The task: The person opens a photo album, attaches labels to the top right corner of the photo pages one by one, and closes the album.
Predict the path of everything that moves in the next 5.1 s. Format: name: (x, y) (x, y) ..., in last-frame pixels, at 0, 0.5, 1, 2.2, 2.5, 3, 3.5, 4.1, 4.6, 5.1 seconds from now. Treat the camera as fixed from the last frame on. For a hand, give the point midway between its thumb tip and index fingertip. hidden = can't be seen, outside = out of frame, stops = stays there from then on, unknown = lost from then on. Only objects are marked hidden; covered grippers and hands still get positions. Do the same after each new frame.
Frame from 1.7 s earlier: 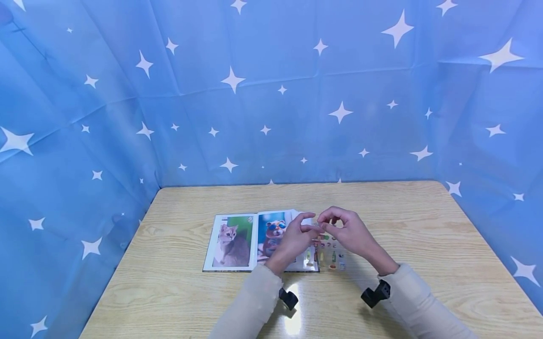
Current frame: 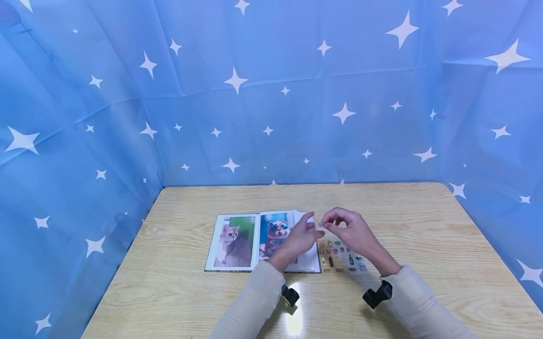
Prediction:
small label sticker: (321, 224) (320, 223) (321, 223) (319, 223) (317, 222) (314, 222) (311, 222) (298, 219) (293, 217) (292, 217)
left hand: (326, 220) (322, 218) (310, 217) (293, 225) (293, 230) (300, 240) stops
right hand: (329, 224) (330, 222) (331, 221) (327, 221) (325, 221) (321, 221) (319, 220) (306, 217) (300, 212) (299, 213)

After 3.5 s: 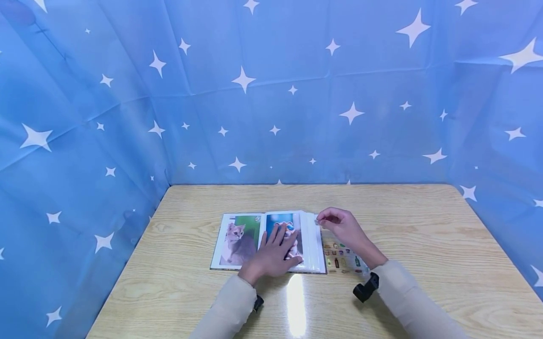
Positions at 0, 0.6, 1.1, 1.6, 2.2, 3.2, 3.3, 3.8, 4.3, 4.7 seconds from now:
small label sticker: (317, 222) (304, 219) (299, 217) stops
right hand: (325, 221) (312, 217) (306, 213) (305, 213) (303, 215) (304, 214) stops

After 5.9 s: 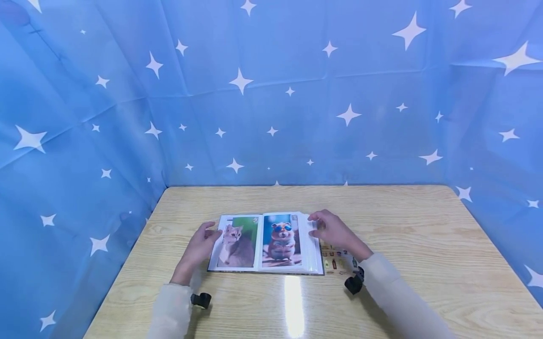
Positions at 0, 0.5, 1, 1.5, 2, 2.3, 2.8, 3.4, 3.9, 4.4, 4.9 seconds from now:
photo album: (264, 243) (264, 243) (264, 243) (264, 243) (265, 241) (267, 240) (272, 240) (283, 241) (288, 242) stops
left hand: (223, 227) (222, 227) (222, 226) (221, 224) (219, 214) (222, 210) (234, 206) (257, 205) (274, 207) (292, 213) (301, 219)

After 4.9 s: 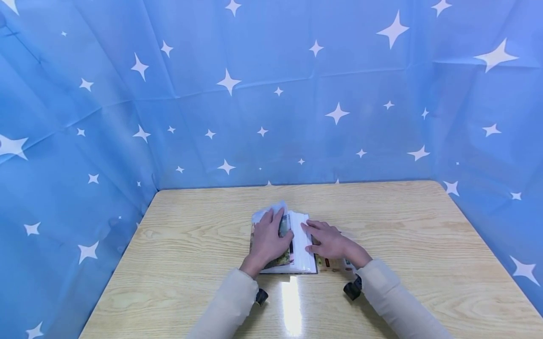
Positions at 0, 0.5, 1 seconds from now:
left hand: (293, 218) (302, 225) (302, 236)

